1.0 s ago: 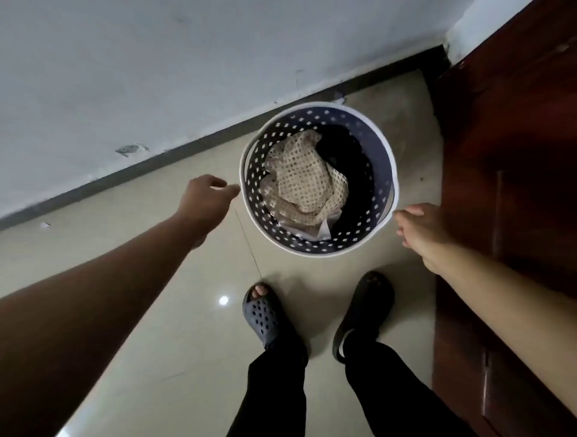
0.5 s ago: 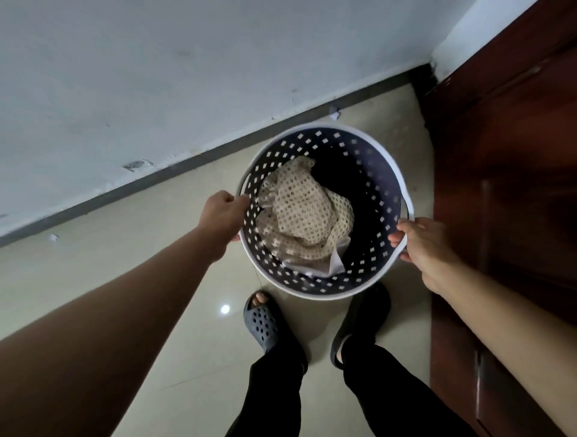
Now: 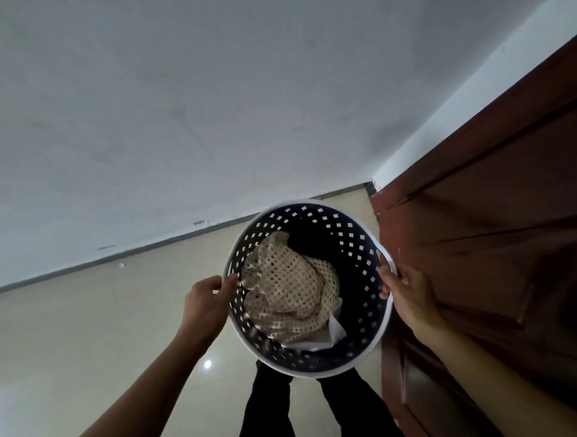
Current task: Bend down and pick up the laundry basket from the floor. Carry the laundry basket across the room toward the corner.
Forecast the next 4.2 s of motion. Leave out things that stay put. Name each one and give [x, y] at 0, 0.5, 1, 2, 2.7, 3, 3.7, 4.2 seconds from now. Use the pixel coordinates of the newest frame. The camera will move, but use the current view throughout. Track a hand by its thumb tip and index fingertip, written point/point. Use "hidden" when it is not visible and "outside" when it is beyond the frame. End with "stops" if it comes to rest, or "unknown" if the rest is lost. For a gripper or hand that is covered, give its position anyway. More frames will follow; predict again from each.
purple perforated laundry basket with clothes: [309, 288] outside outside hidden hidden hidden hidden hidden
left hand: [235, 271]/[240, 294] outside unknown
right hand: [380, 268]/[378, 280] [505, 297]/[507, 363] [262, 232]/[324, 310] unknown

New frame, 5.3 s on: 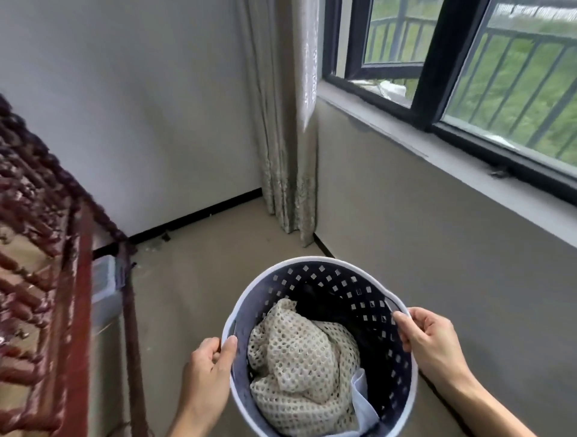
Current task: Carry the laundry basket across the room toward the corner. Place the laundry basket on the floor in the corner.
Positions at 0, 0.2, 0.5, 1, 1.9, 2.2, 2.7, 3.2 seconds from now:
purple perforated laundry basket with clothes: [319, 354] [295, 282] [270, 221] [227, 161] [197, 130] [204, 137] [221, 169] [237, 198]
left hand: [232, 336]/[219, 364] [222, 273]/[211, 298] [210, 220]/[205, 230] [183, 169]/[178, 174] [166, 130]/[163, 131] [178, 133]/[174, 143] [203, 162]/[199, 168] [224, 190]/[222, 193]
right hand: [396, 312]/[397, 331] [361, 252]/[363, 265] [315, 196]/[318, 205] [257, 144]/[259, 146] [224, 124]/[225, 129] [227, 135]/[227, 137] [238, 172]/[238, 176] [247, 207]/[247, 206]

